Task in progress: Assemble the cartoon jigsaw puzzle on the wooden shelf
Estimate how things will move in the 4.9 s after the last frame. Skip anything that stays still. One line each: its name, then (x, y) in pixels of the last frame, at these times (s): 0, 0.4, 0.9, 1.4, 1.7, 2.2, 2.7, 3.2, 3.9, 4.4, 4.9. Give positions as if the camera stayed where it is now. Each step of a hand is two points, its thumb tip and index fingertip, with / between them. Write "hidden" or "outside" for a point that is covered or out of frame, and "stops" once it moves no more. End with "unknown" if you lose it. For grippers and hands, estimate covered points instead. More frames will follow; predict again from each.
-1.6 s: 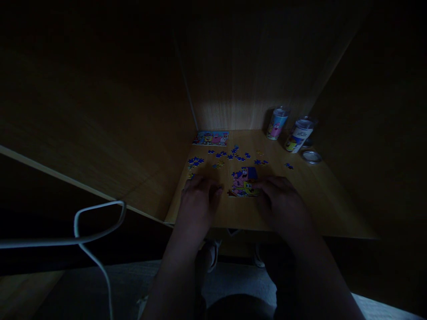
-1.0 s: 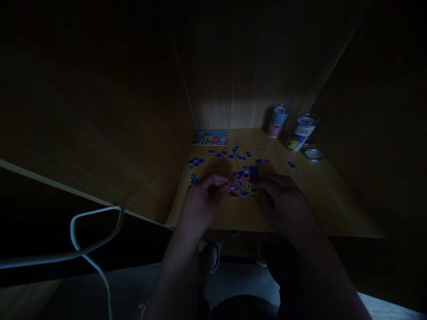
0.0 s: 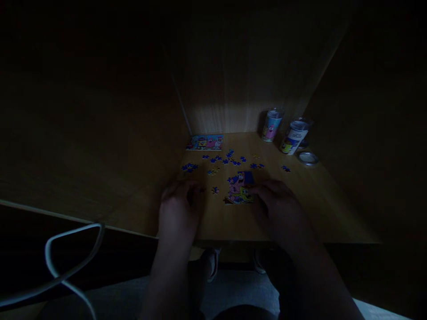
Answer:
left hand: (196, 189)/(200, 186) (196, 190)/(201, 186) (220, 200)/(224, 199) (220, 199)/(223, 201) (207, 200)/(209, 202) (203, 202)/(201, 207) (201, 201)/(198, 206) (199, 198)/(198, 202) (201, 199)/(198, 199) stops
right hand: (257, 198)/(248, 194) (280, 187)/(270, 183) (286, 166)/(283, 166) (283, 169)/(286, 172) (282, 166)/(282, 166) (272, 164)/(273, 167) (273, 155)/(269, 165) (274, 166)/(271, 169) (270, 176)/(271, 175) (269, 185)/(267, 181) (267, 184)/(266, 179)

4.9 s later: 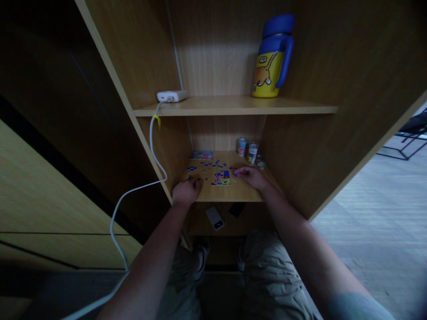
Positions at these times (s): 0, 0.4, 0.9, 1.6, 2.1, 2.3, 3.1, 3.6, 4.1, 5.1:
left hand: (198, 181)/(195, 184) (198, 181)/(195, 186) (199, 181)/(195, 185) (198, 182)/(196, 185) (198, 182)/(196, 186) (200, 182)/(197, 186) (200, 181)/(197, 185) (200, 181)/(196, 185) (200, 210)/(199, 217) (196, 189)/(200, 186)
right hand: (235, 175)/(236, 174) (235, 176)/(235, 173) (238, 173)/(237, 172) (239, 173)/(239, 168) (238, 173)/(239, 169) (237, 173)/(238, 171) (240, 174)/(242, 176) (242, 171)/(241, 174) (242, 172)/(247, 178) (241, 173)/(246, 179)

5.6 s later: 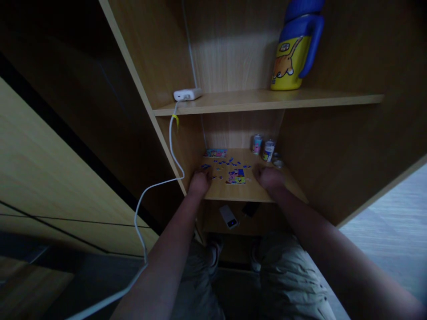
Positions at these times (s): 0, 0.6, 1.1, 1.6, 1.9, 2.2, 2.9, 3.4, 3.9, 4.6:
small dark purple jigsaw piece: hidden (215, 175) (215, 176) (228, 178) (226, 178) (225, 178) (225, 177) (211, 170) (212, 172) (222, 175)
left hand: (208, 175)/(211, 173) (215, 178)/(215, 178) (216, 178)/(214, 178) (227, 181)/(226, 181) (224, 178)/(226, 180) (223, 178)/(226, 179) (221, 177)/(225, 178) (208, 171)/(210, 171) (207, 174)/(213, 171) (223, 178)/(221, 179)
right hand: (256, 170)/(262, 176) (256, 170)/(262, 176) (257, 170)/(261, 177) (256, 169)/(261, 175) (256, 170)/(260, 176) (250, 173)/(249, 174) (251, 175)/(246, 176) (253, 174)/(250, 176) (254, 174)/(250, 175) (256, 172)/(253, 174)

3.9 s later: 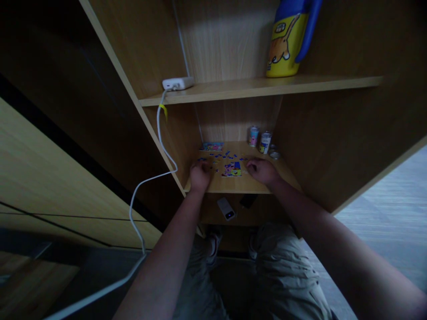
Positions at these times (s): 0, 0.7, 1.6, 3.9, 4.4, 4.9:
small dark purple jigsaw piece: (208, 165) (218, 168) hidden (211, 167) stops
left hand: (203, 168)/(209, 164) (219, 171)/(217, 172) (215, 169)/(217, 169) unknown

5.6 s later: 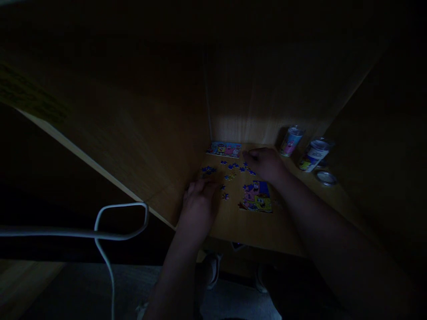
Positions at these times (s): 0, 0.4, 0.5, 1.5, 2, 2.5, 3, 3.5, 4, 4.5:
small dark purple jigsaw piece: (223, 188) (222, 187) (223, 186) (229, 176) (243, 192) (242, 193) (240, 195) (240, 196) (239, 194) (239, 192)
left hand: (208, 201)/(221, 186) (206, 199)/(216, 185) (207, 199)/(218, 186) (217, 196)/(224, 192) (222, 196)/(227, 196) (222, 196)/(228, 197) (224, 199)/(231, 200) (224, 200)/(232, 202) (218, 196)/(226, 194) (207, 191)/(215, 187)
right hand: (242, 152)/(252, 167) (224, 188)/(219, 189) (225, 189)/(220, 188) (229, 181)/(225, 177) (241, 197)/(243, 194) (241, 198)/(242, 194) (240, 202)/(240, 199) (240, 201)/(239, 200) (240, 202)/(238, 199) (239, 198)/(237, 193)

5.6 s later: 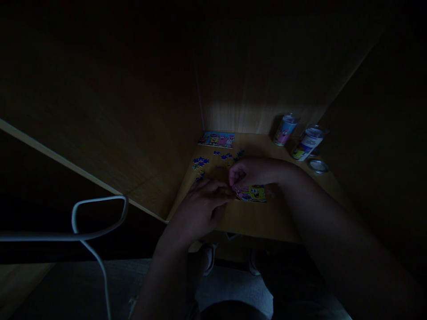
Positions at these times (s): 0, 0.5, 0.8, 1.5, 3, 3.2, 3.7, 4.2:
small dark purple jigsaw piece: (234, 188) (234, 188) (234, 189) (236, 173) (224, 177) (224, 177) (224, 177) hidden
small yellowish jigsaw piece: (202, 174) (202, 174) (202, 174) hidden hidden hidden (202, 175) (213, 177)
left hand: (223, 204)/(243, 200) (223, 203)/(243, 198) (223, 203)/(243, 199) (213, 192)/(223, 191) (207, 184)/(210, 186) (205, 185)/(210, 184) (197, 188)/(206, 179) (206, 181)/(210, 179)
right hand: (235, 193)/(233, 190) (235, 193)/(233, 189) (236, 192)/(233, 190) (236, 177)/(234, 176) (227, 172)/(225, 172) (227, 171)/(226, 171) (226, 173)/(227, 175) (215, 178)/(213, 176)

